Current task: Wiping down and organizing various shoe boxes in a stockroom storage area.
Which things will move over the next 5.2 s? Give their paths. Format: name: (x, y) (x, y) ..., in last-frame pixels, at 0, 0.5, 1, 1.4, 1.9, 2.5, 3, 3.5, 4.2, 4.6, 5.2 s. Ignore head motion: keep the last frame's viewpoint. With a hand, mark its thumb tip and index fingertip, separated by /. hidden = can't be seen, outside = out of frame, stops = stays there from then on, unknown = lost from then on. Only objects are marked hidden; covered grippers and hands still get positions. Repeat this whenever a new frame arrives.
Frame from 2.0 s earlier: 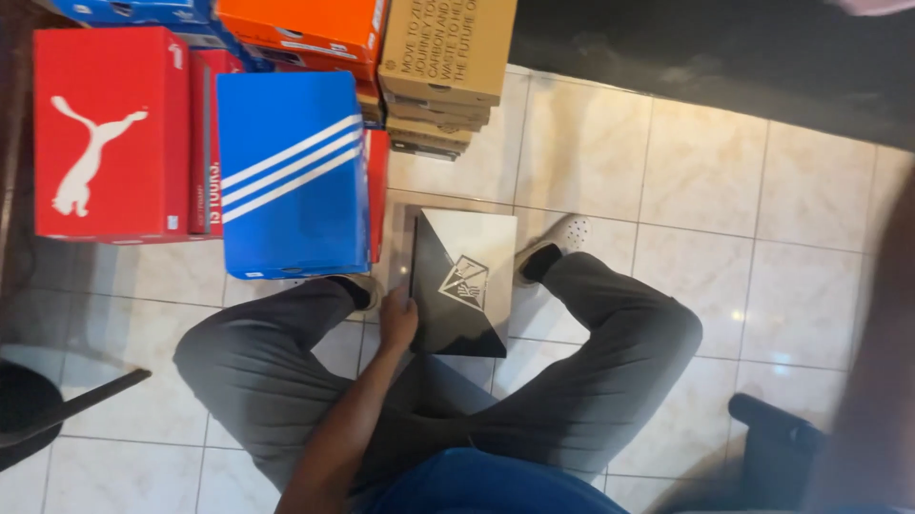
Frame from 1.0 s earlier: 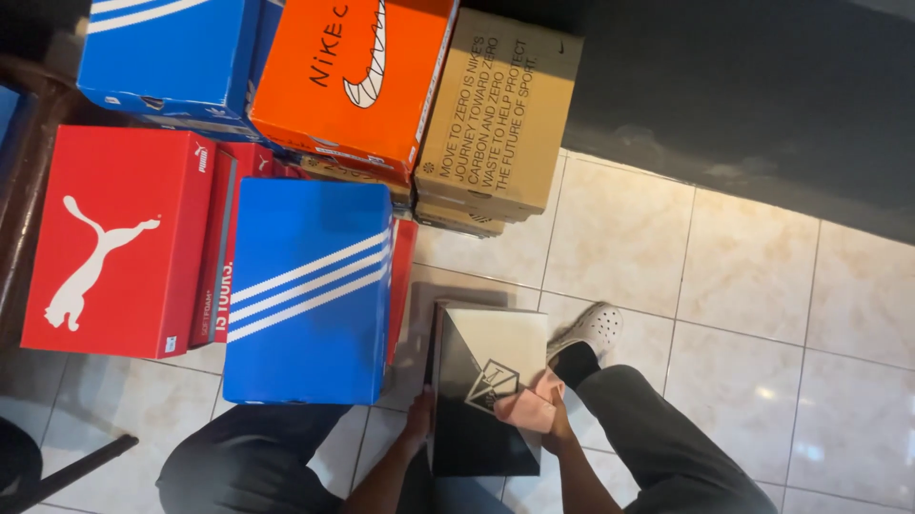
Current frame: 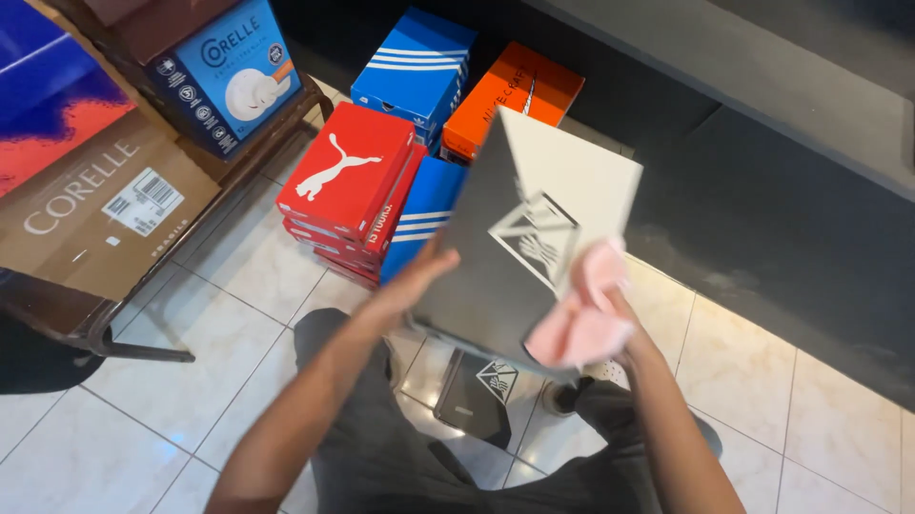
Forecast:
black and white shoe box: (526, 240) (479, 230) (469, 227) (472, 227) (467, 228) (472, 228) (465, 243) (457, 227) (461, 223) (455, 227) (454, 230)
pink cloth: (583, 311) (526, 280) (452, 299) (477, 219) (506, 308) (499, 261) (472, 170) (422, 222) (455, 225) stops
left hand: (462, 252)/(443, 230) (389, 229)/(408, 221) (432, 333)/(379, 298) (437, 323)/(442, 334) (445, 311)/(464, 319) (389, 300)/(364, 290) (397, 300)/(379, 262) (394, 294)/(367, 260) (392, 287)/(371, 256) (394, 287)/(374, 257) (385, 284)/(377, 256)
right hand: (587, 297)/(582, 296) (546, 257)/(538, 261) (463, 318)/(448, 264) (500, 203)/(494, 190) (512, 287)/(523, 242) (514, 262)/(522, 255) (462, 208)/(465, 169) (426, 230)/(420, 201) (452, 231)/(461, 200) stops

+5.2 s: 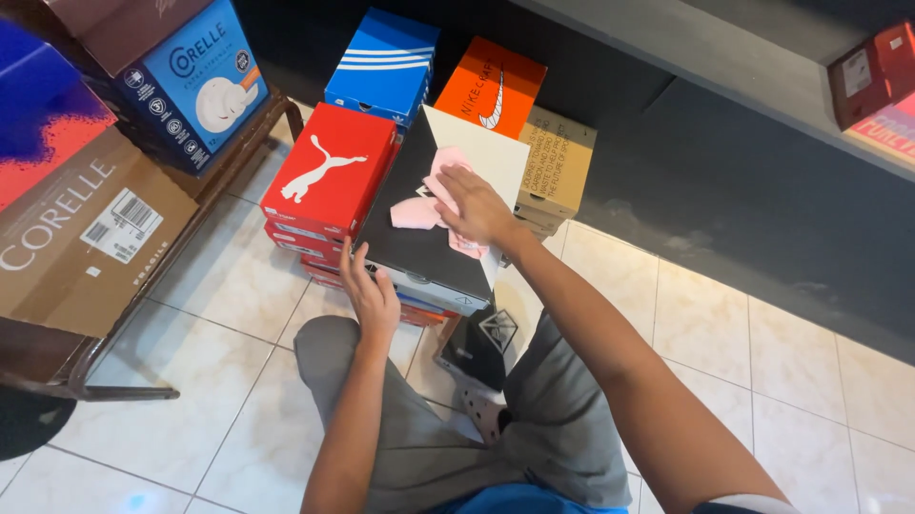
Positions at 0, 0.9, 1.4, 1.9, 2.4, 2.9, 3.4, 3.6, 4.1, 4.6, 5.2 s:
black and white shoe box: (440, 207) (452, 185) (452, 185) (452, 185) (452, 185) (455, 197) (459, 194) (446, 193) (451, 189) (451, 192) (463, 185)
pink cloth: (440, 203) (439, 215) (427, 211) (433, 241) (409, 231) (404, 165) (494, 189) (484, 256) (489, 229) (513, 163) (483, 175)
right hand: (437, 211)/(438, 177) (439, 233)/(421, 199) (429, 236)/(423, 195) (439, 257)/(422, 223) (414, 249)/(401, 217) (415, 196)/(405, 162) (490, 212)/(499, 181) (490, 249)/(513, 237) (499, 220)/(505, 226) (513, 161)/(528, 166) (479, 206)/(479, 175)

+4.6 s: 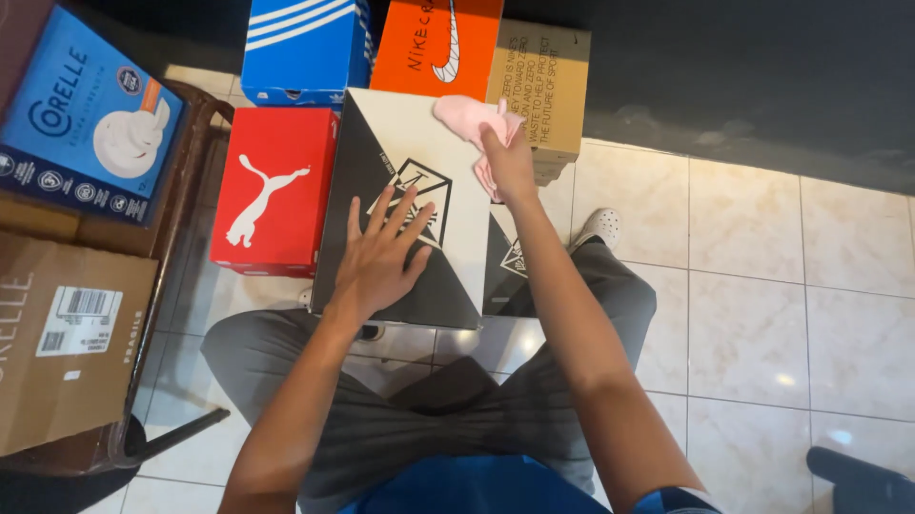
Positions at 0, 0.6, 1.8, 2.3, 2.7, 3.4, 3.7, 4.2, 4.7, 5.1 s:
black and white shoe box: (409, 208) (420, 199) (423, 218) (407, 226) (408, 231) (411, 226) (412, 222) (416, 216) (414, 220) (431, 224)
pink cloth: (480, 131) (443, 174) (389, 252) (350, 179) (426, 184) (507, 311) (508, 152) (475, 293) (401, 266) (376, 297)
left hand: (426, 251)/(433, 208) (385, 272)/(382, 237) (443, 291)/(441, 253) (435, 290)/(435, 250) (443, 295)/(421, 248) (440, 295)/(433, 251) (438, 294)/(434, 249) (430, 307)/(443, 308) (341, 314)/(332, 279) (357, 314)/(341, 288)
right hand: (479, 133)/(501, 126) (446, 215)/(438, 175) (328, 275)/(355, 255) (378, 194)/(356, 160) (427, 176)/(414, 153) (500, 283)/(484, 309) (514, 149)/(496, 156) (479, 321)/(461, 290) (402, 297)/(377, 283) (370, 316)/(340, 300)

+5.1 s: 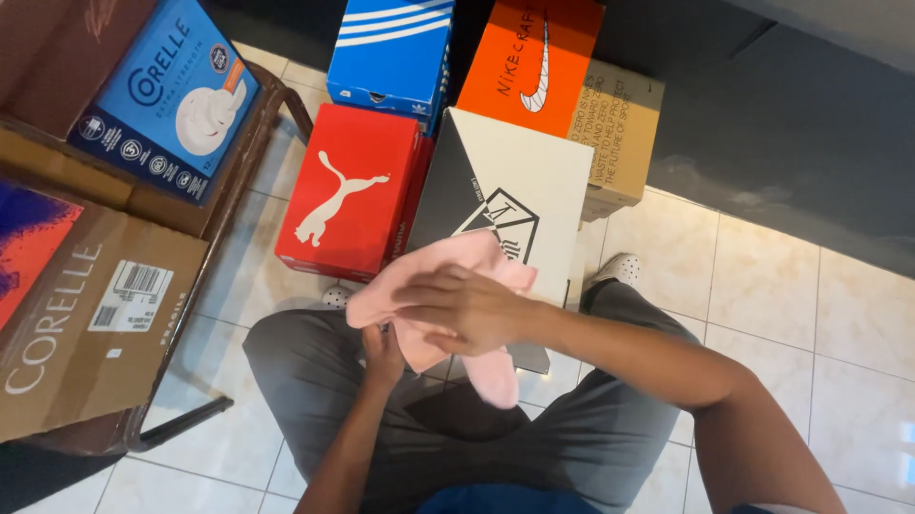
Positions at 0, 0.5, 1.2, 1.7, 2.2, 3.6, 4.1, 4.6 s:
pink cloth: (440, 303) (467, 182) (544, 158) (541, 260) (471, 139) (442, 221) (445, 315) (515, 362)
left hand: (403, 315)/(386, 286) (393, 314)/(391, 273) (479, 278)/(502, 239) (480, 283)/(504, 244) (488, 291)/(514, 250) (495, 287)/(511, 253) (468, 253)/(497, 230) (454, 218)/(498, 216)
right hand: (432, 321)/(403, 301) (454, 206)/(435, 155) (536, 163)/(574, 138) (544, 244)/(570, 220) (455, 100)/(471, 123) (394, 267)/(420, 254) (449, 334)/(419, 320) (528, 347)/(497, 332)

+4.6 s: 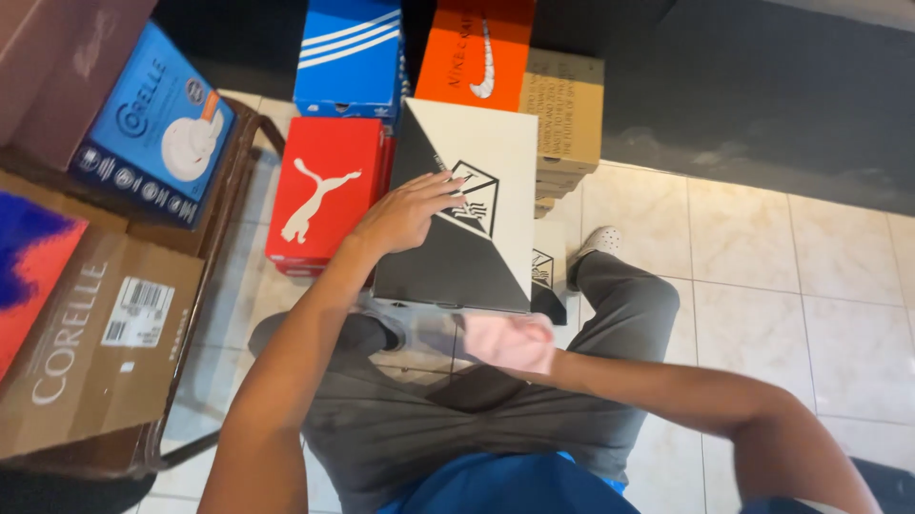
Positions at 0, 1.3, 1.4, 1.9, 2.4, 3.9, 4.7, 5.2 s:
black and white shoe box: (457, 204) (448, 208) (448, 206) (446, 212) (443, 212) (418, 189) (370, 215) (378, 218)
pink cloth: (508, 343) (514, 291) (517, 237) (497, 193) (452, 246) (512, 166) (269, 132) (324, 191)
left hand: (425, 208)/(464, 201) (440, 231)/(460, 208) (441, 232)/(461, 208) (421, 226)/(437, 199) (447, 319)/(461, 301) (431, 313)/(396, 254) (227, 269)/(168, 246) (222, 273)/(171, 271)
right hand: (518, 327)/(487, 317) (508, 267)/(513, 255) (506, 226)/(513, 218) (498, 234)/(501, 198) (441, 294)/(414, 264) (492, 193)/(530, 160) (276, 180)/(252, 161) (344, 235)/(318, 210)

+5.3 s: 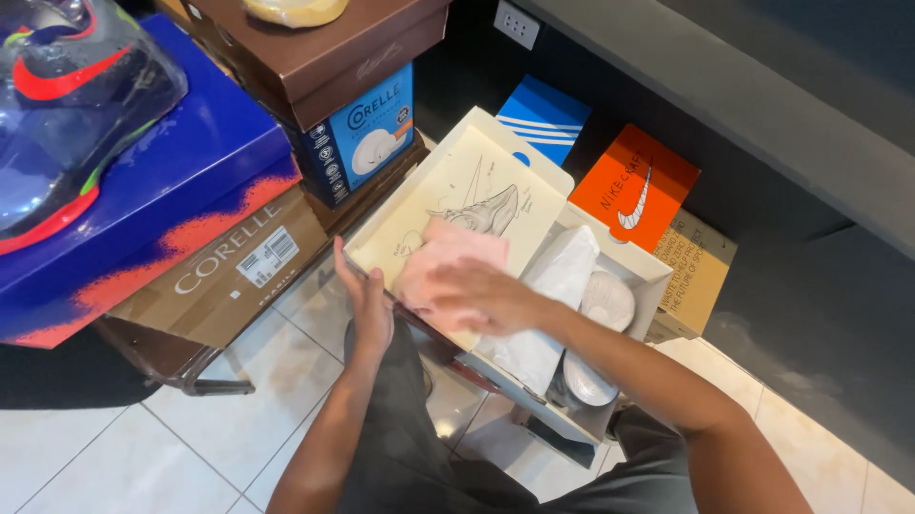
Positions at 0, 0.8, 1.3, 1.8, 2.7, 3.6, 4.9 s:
black and white shoe box: (512, 283) (508, 288) (521, 285) (517, 283) (524, 284) (533, 284) (562, 293)
pink cloth: (450, 271) (423, 238) (484, 163) (465, 265) (416, 246) (545, 251) (660, 282)
left hand: (373, 269)/(333, 245) (375, 272)/(345, 247) (376, 272)/(348, 245) (375, 267)/(348, 241) (370, 263)/(355, 239) (430, 283)/(361, 241) (509, 407)/(513, 367)
right hand: (463, 312)/(443, 292) (408, 269)/(403, 253) (476, 184)/(469, 165) (479, 304)/(456, 283) (399, 282)/(389, 276) (581, 249)/(573, 233) (679, 270)/(682, 259)

